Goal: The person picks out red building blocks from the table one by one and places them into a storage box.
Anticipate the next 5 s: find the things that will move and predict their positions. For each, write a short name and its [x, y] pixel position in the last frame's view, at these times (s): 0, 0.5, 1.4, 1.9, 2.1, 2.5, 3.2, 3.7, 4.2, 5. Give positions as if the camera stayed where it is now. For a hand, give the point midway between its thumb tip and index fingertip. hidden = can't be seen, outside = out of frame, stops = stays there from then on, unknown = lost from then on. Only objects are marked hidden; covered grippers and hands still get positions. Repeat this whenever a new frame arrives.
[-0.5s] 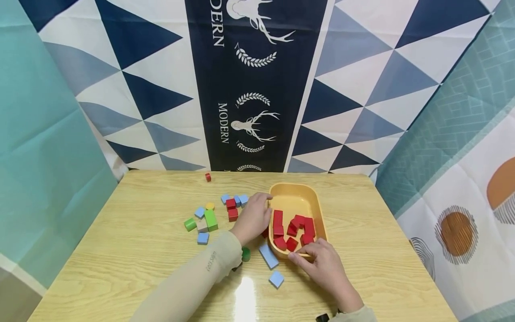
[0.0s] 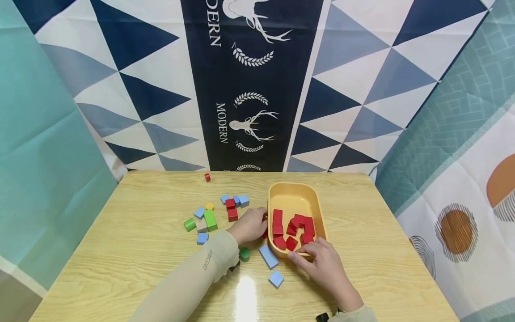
red triangular block: [265, 234] [264, 236] [263, 246] [262, 231] [260, 230] [263, 230] [263, 208] [300, 240] stops
long light blue block: [269, 256] [269, 256] [269, 259] [262, 248] stops
red cube block: [230, 204] [230, 204] [230, 204] [230, 204] [230, 204] [230, 204] [230, 204] [232, 203] [233, 202] [262, 206]
left hand: [278, 218] [278, 223] [276, 239] [270, 229] [268, 225] [273, 231] [273, 209] [269, 204] [243, 206] [278, 209]

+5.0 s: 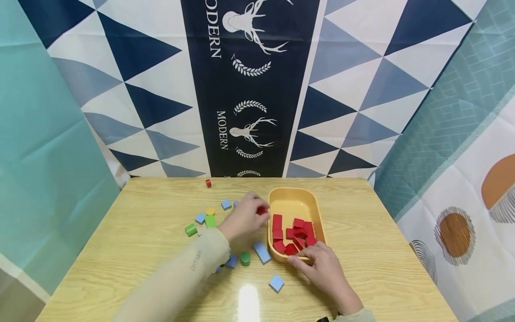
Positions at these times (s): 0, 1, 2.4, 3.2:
red cube block: [262, 210] [292, 229] stops
red cube block: [236, 220] [236, 220] [236, 220] [275, 208]
left hand: [278, 213] [227, 194] [240, 217] [284, 210]

